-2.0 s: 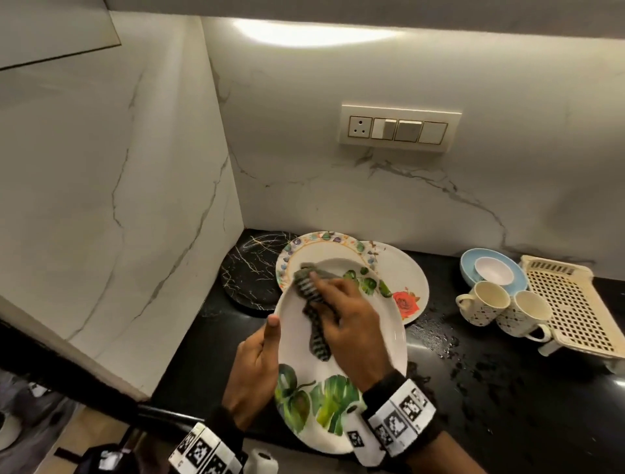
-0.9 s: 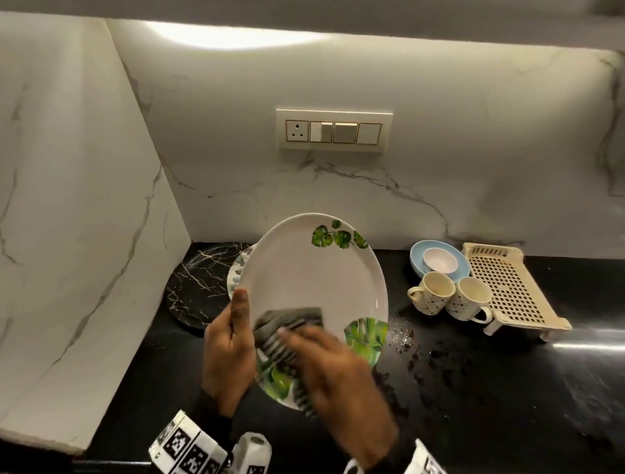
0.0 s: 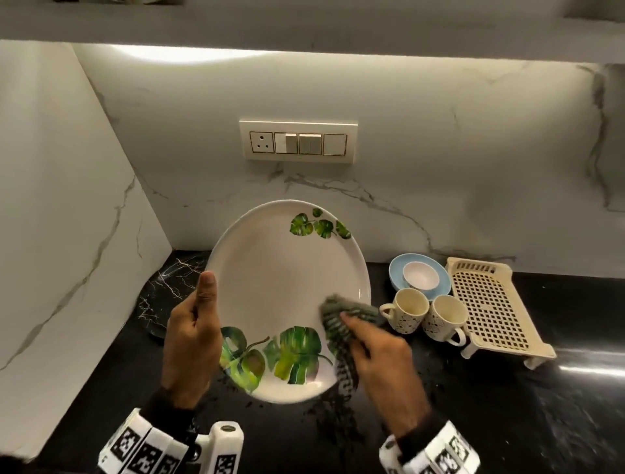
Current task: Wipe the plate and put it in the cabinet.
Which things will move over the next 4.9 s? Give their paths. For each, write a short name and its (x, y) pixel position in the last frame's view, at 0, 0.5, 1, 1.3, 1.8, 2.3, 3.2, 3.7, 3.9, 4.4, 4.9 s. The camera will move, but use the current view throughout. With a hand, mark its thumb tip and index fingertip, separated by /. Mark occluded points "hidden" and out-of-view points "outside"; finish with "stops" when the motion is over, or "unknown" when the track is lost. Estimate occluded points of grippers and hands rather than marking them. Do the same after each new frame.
white plate with green leaf print: (287, 301) (313, 314) (271, 299) (258, 312) (269, 309) (301, 308) (310, 322) (297, 314) (307, 295) (291, 276) (269, 271)
green checkered cloth: (344, 332) (290, 272) (232, 354) (313, 366) (298, 364) (372, 317) (337, 250) (342, 253) (263, 301) (260, 336) (272, 341)
left hand: (211, 275)/(227, 319) (254, 288)/(268, 320) (204, 263)/(208, 301) (198, 270)/(209, 295) (221, 285)/(229, 277) (224, 262)/(235, 259) (261, 310)/(289, 303) (234, 293)/(262, 291) (229, 288)/(262, 281) (207, 258)/(240, 259) (174, 251)/(209, 249)
right hand: (345, 340)/(338, 310) (298, 271)/(291, 243) (260, 374)/(228, 368) (344, 377)/(313, 381) (312, 389)/(291, 359) (357, 330)/(349, 318) (324, 275)/(338, 234) (340, 281)/(344, 246) (271, 343)/(253, 309) (275, 372)/(250, 334) (292, 368)/(274, 330)

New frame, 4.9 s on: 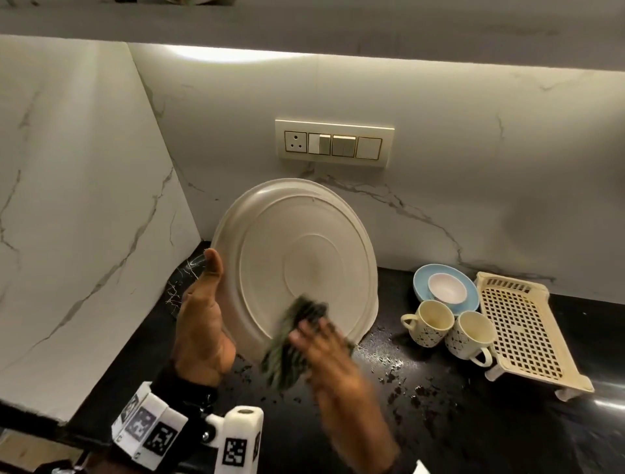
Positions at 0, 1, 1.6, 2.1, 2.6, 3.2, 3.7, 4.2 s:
white plate with green leaf print: (295, 272) (228, 294) (240, 326) (193, 213) hidden outside outside outside
green checkered cloth: (293, 342) (262, 373) (296, 406) stops
left hand: (208, 245)/(239, 245) (152, 256)/(184, 267) (139, 287)/(156, 285) outside/(102, 151) (65, 8)/outside outside/(100, 1) outside/(102, 6) (64, 2)/(97, 2)
right hand: (310, 370)/(296, 331) (292, 410)/(265, 368) (308, 373)/(321, 323) unknown

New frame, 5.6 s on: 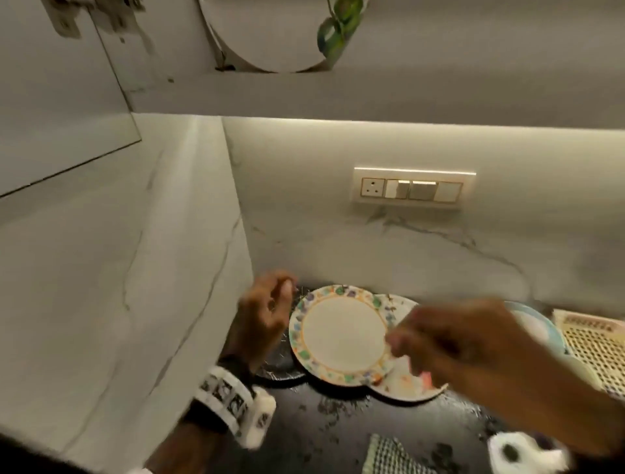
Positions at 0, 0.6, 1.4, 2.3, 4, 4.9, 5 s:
green checkered cloth: (393, 457) outside (432, 404) (437, 347) (453, 292) (433, 349) (411, 375)
plate with multicolored patterned rim: (342, 334) (342, 334) (340, 341) (381, 329) (417, 332) (383, 305) (385, 306)
left hand: (285, 282)/(294, 279) (322, 373)/(323, 378) (308, 346)/(320, 348) (320, 317)/(340, 323) (372, 310)/(389, 325) (339, 309)/(354, 306) (344, 307)/(357, 303)
right hand: (392, 335)/(401, 358) outside/(378, 455) (435, 395)/(428, 380) (439, 341)/(446, 315) (459, 278)/(457, 263) (429, 340)/(435, 336) (403, 366)/(412, 358)

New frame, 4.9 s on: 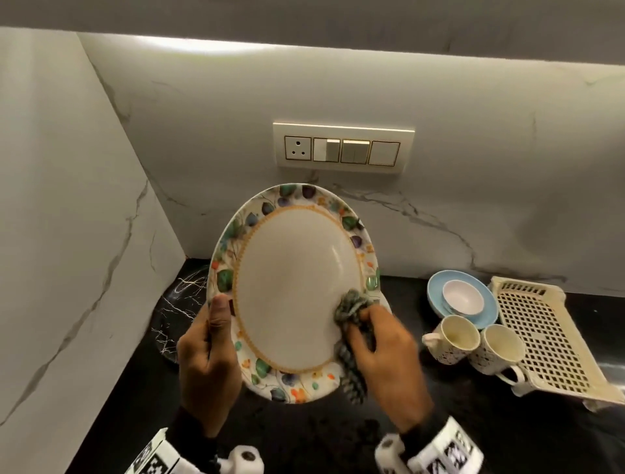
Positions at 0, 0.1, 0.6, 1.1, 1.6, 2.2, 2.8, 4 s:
green checkered cloth: (352, 337) (321, 371) (279, 293) (317, 380) (454, 319) (390, 262) (348, 265) (285, 350)
plate with multicolored patterned rim: (295, 292) (299, 293) (322, 299) (286, 327) (342, 334) (330, 334) (325, 310) (318, 261)
left hand: (223, 308)/(246, 301) (231, 304)/(252, 298) (239, 304)/(276, 311) (220, 287)/(248, 305) (248, 308)/(269, 303) (272, 306)/(298, 320) (255, 306)/(279, 328) (220, 254)/(254, 260)
right hand: (347, 328)/(353, 324) (312, 362)/(322, 353) (283, 306)/(275, 278) (329, 434)/(313, 382) (437, 343)/(423, 321) (382, 260)/(382, 245) (340, 294)/(342, 260) (290, 377)/(269, 366)

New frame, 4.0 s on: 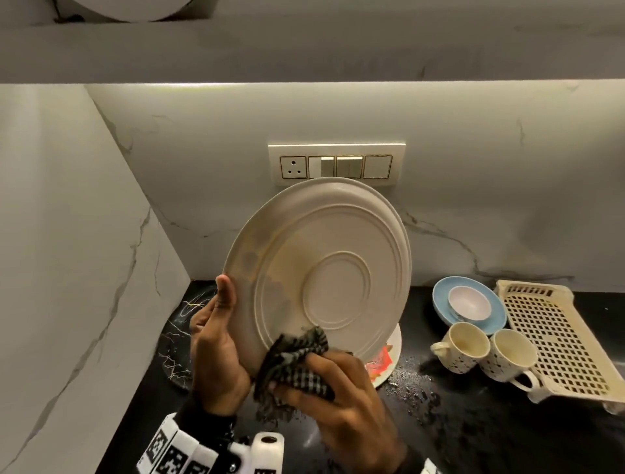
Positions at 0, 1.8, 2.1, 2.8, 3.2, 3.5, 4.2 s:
plate with multicolored patterned rim: (318, 279) hidden hidden outside outside outside outside

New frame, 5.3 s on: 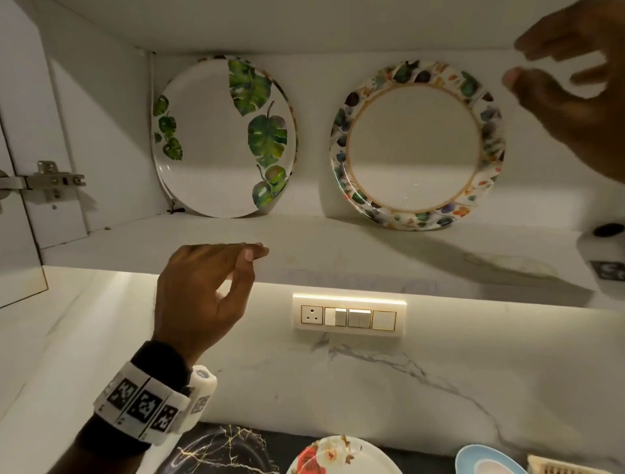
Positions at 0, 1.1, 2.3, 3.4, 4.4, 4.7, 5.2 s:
plate with multicolored patterned rim: (417, 146) (400, 138) (401, 144) (398, 139) (400, 234) stops
white plate with red rose print: (343, 458) (343, 458) (343, 458) (343, 458) (343, 458) (343, 458) outside
left hand: (248, 252)/(261, 246) (248, 250)/(261, 248) (248, 250)/(261, 250) (251, 245)/(260, 246) outside outside outside
right hand: (508, 74)/(512, 44) (464, 71)/(475, 70) (468, 139)/(474, 114) (465, 142)/(481, 135) outside outside outside

